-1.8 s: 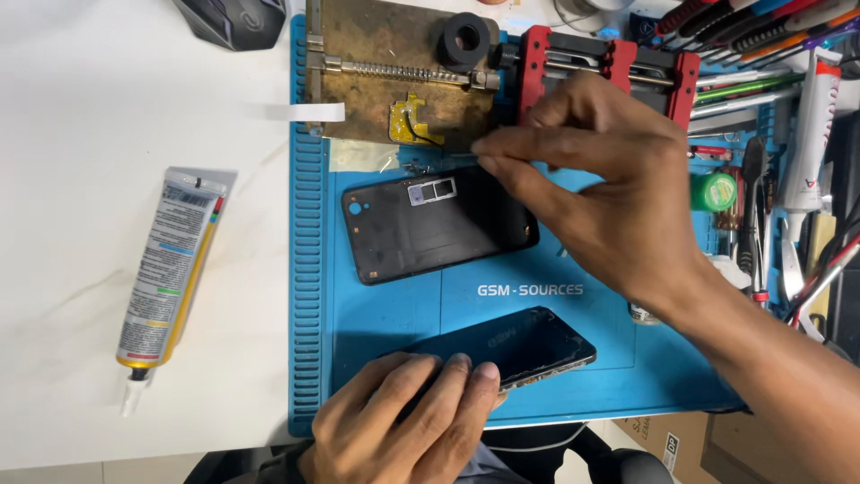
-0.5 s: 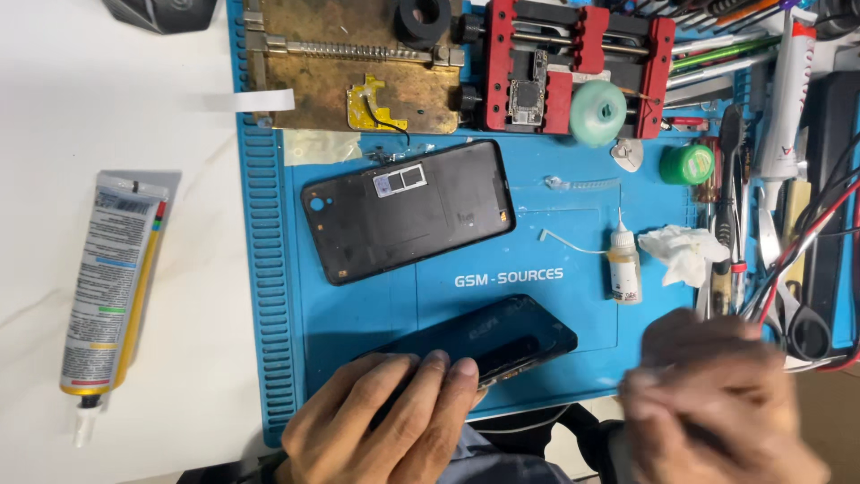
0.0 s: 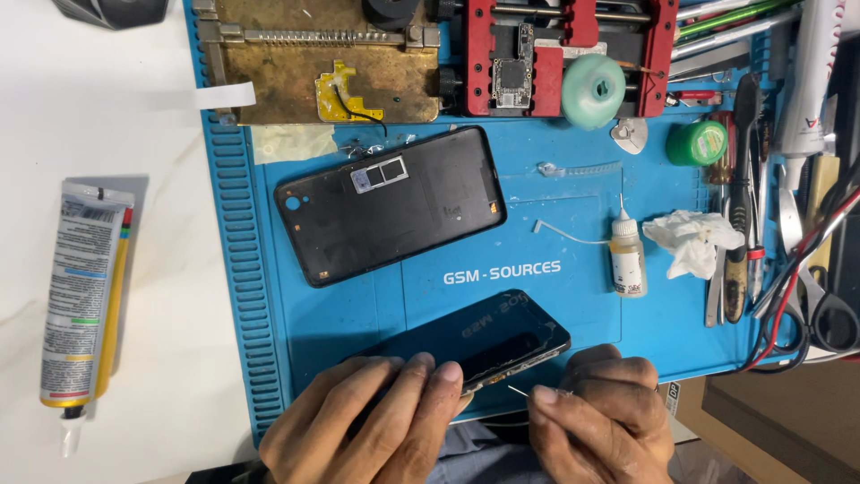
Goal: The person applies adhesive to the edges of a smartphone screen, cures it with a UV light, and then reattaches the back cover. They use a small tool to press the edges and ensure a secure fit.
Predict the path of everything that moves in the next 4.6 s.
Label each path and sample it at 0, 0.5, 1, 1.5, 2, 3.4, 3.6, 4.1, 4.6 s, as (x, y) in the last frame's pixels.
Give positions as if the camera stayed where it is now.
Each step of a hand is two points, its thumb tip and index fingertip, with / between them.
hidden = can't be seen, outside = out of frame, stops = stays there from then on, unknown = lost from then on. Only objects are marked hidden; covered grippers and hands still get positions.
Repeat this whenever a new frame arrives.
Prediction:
left hand: (476, 395)/(455, 370) (477, 396)/(454, 372) (476, 399)/(454, 374) (474, 402)/(454, 372) stops
right hand: (528, 398)/(540, 390) (521, 392)/(532, 383) (519, 394)/(533, 385) (518, 394)/(532, 384) (521, 407)/(538, 399) (511, 404)/(529, 394) stops

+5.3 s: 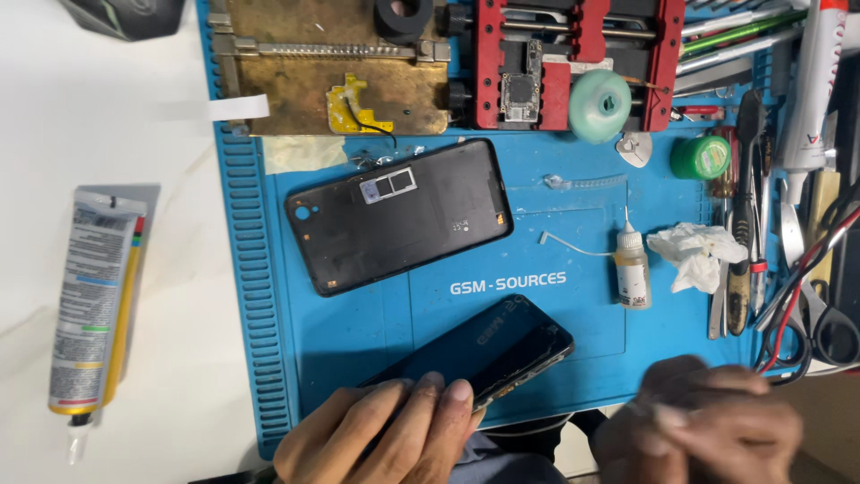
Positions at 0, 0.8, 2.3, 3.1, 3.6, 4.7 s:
thin metal needle tool: hidden hidden (532, 425) (514, 404) (513, 403) hidden
right hand: (643, 414)/(661, 403) (384, 147)/(373, 126) (536, 426)/(551, 435) (514, 416)/(532, 418) (510, 420)/(531, 417) (629, 371)/(642, 344)

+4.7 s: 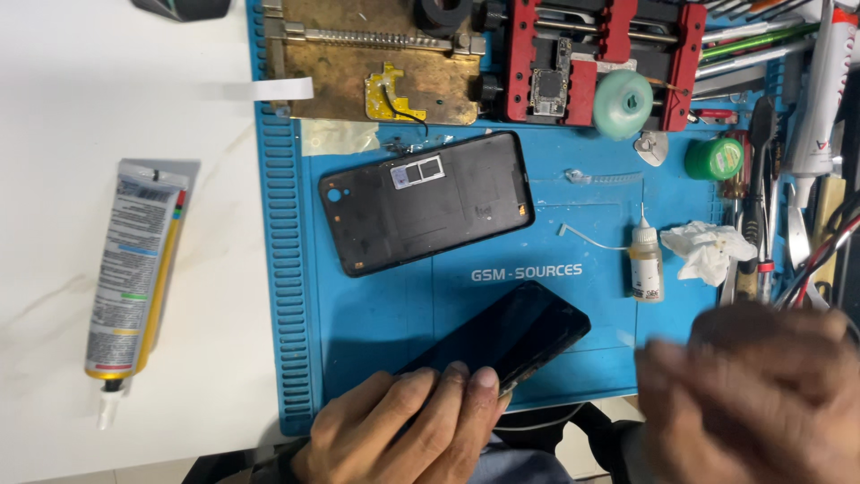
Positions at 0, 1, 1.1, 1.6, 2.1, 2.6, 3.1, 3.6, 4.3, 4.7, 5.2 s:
thin metal needle tool: hidden hidden hidden hidden (532, 422) (528, 395) stops
left hand: (518, 406)/(493, 383) (517, 396)/(496, 381) (517, 397)/(495, 381) (513, 396)/(496, 383) (516, 404)/(491, 379) (501, 404)/(490, 385) stops
right hand: (644, 360)/(659, 334) (402, 91)/(398, 87) (409, 90)/(402, 77) (417, 104)/(409, 88) (530, 424)/(558, 428) (522, 405)/(546, 403) stops

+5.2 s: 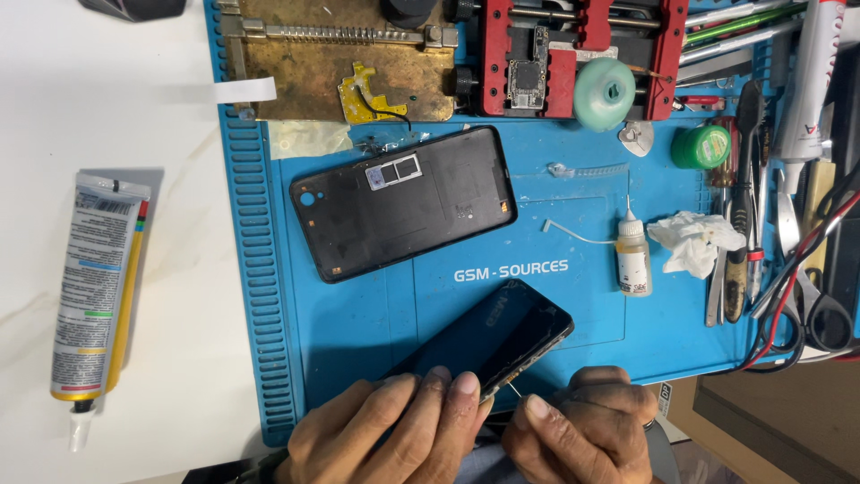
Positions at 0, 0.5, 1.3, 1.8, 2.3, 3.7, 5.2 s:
left hand: (484, 406)/(474, 386) (487, 408)/(474, 386) (486, 409)/(473, 385) (485, 409)/(473, 383) (485, 410)/(473, 384) (485, 412)/(474, 384) (500, 398)/(477, 386)
right hand: (511, 401)/(534, 401) (511, 405)/(535, 399) (516, 403)/(538, 395) (512, 403)/(533, 395) (515, 401)/(535, 396) (517, 406)/(537, 396) (379, 101)/(376, 80)

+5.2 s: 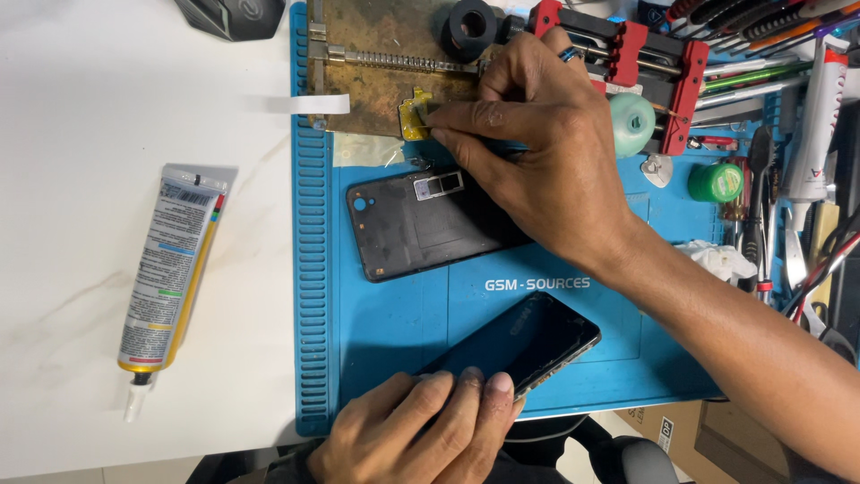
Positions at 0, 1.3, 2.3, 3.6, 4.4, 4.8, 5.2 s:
left hand: (527, 400)/(509, 384) (515, 407)/(503, 380) stops
right hand: (436, 123)/(436, 105) (550, 398)/(562, 398) (551, 396)/(561, 396) (550, 400)/(562, 398) (548, 398)/(558, 396) (546, 404)/(556, 403) (547, 401)/(554, 404)

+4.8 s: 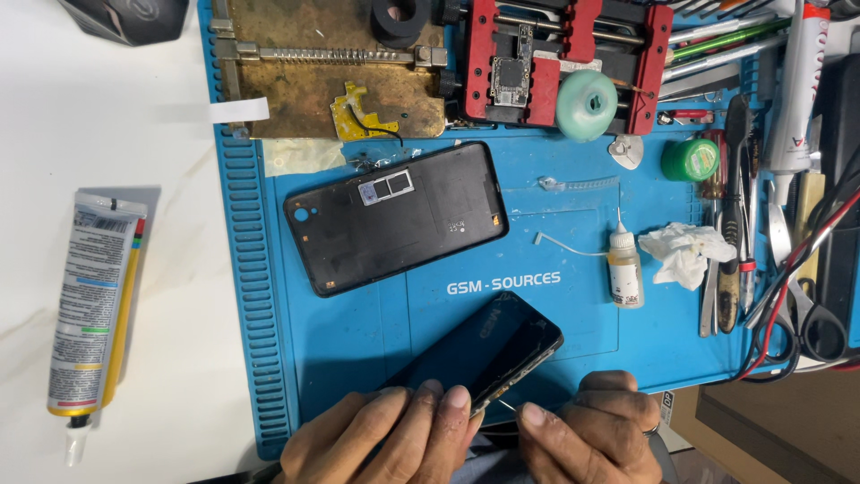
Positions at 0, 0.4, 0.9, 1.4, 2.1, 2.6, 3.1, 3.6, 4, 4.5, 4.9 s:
black smartphone without back cover: (468, 366) (467, 365) (466, 365) (253, 415) (380, 435) (438, 344) (441, 419) stops
thin metal needle tool: (508, 406) (507, 404) (541, 359) (593, 290) hidden hidden hidden hidden hidden hidden hidden
small needle-tip bottle with tethered cap: (623, 268) (623, 268) (623, 268) (623, 268) (623, 268) (623, 268) (623, 268) (623, 268) (623, 268) (709, 349) (709, 454)
crumpled white tissue: (685, 253) (685, 253) (685, 253) (685, 253) (685, 253) (685, 253) (697, 245) (788, 269) (739, 213) stops
left hand: (488, 421)/(464, 396) (487, 424)/(465, 396) (483, 419)/(464, 394) (178, 427)/(215, 422) (384, 439)/(363, 385) (429, 356)/(380, 296) (660, 296)/(684, 264) (737, 248)/(721, 255) (669, 215)/(697, 173) (675, 417)/(668, 352) outside/(658, 389)
right hand: (525, 408)/(533, 408) (526, 403)/(532, 408) (606, 404)/(600, 383) (592, 309)/(598, 283) (774, 263)/(790, 255) (690, 255)/(670, 256) (680, 257)/(670, 260) (735, 283)/(751, 278) (693, 310)/(707, 284) (701, 381)/(762, 368) (675, 464)/(763, 479)

